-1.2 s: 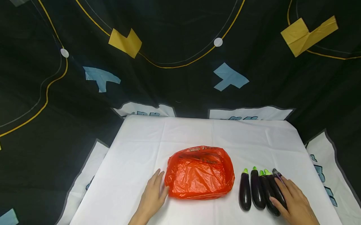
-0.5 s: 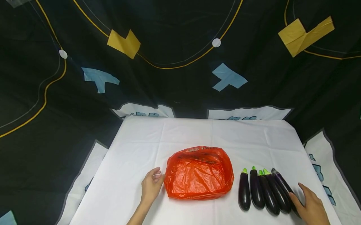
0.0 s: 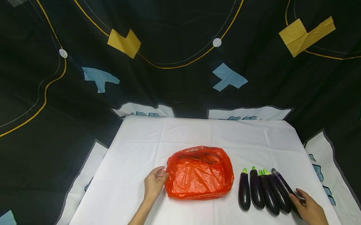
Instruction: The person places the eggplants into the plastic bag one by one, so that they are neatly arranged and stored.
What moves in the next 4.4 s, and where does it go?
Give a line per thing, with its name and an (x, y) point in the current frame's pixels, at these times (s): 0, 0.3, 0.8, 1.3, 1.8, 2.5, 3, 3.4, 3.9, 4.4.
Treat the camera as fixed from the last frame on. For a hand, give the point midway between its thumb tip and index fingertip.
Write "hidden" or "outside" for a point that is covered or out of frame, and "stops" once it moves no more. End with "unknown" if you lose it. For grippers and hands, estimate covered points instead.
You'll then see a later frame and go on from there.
long eggplant with dark stem: (288, 191) (288, 191) (288, 191) (290, 192) (291, 193) (286, 189) (280, 185) (271, 185) (260, 180) (248, 173)

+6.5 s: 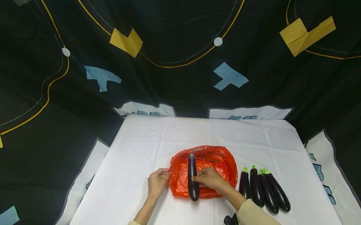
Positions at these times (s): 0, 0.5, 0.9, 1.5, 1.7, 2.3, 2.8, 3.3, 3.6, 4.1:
long eggplant with dark stem: (193, 177) (187, 177) (185, 175) stops
right hand: (189, 178) (184, 177) (183, 175) stops

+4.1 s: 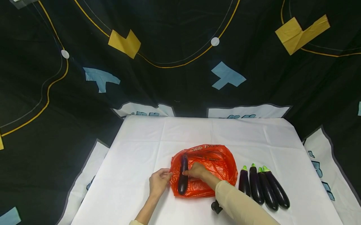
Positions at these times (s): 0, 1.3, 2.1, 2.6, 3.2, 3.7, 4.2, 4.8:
right hand: (181, 173) (191, 172) (223, 169) (257, 175) (285, 179) (284, 185) (278, 185) (274, 188)

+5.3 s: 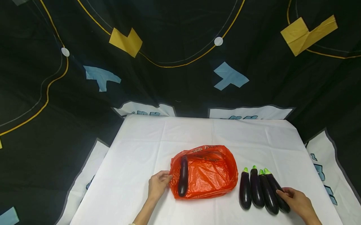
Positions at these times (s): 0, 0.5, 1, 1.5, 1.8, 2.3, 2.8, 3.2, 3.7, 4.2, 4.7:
eggplant with green stem: (278, 191) (278, 190) (282, 189) (281, 188) (280, 187) (274, 186) (267, 185) (264, 184) (258, 182) (249, 179) (238, 177)
right hand: (274, 189) (276, 190) (281, 188) (279, 187) (278, 186) (272, 184) (264, 183) (261, 182) (255, 180) (246, 177) (234, 176)

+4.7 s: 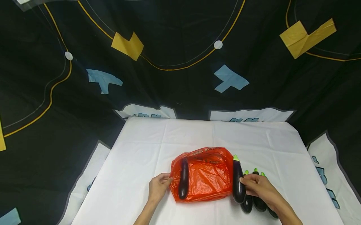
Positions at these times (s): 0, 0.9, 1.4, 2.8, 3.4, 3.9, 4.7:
eggplant with green stem: (238, 179) (213, 177) (202, 179) (194, 180) stops
right hand: (235, 179) (210, 177) (199, 179) (191, 178) (191, 178) (191, 178) (195, 175)

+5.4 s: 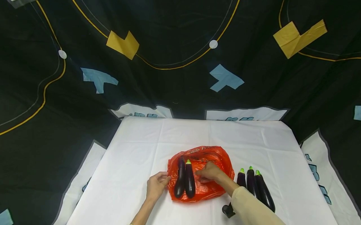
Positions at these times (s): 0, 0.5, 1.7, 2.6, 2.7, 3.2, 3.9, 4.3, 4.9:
right hand: (194, 174) (197, 169) (255, 171) (261, 185) (260, 185) (258, 187) (257, 188) (258, 188) (259, 186)

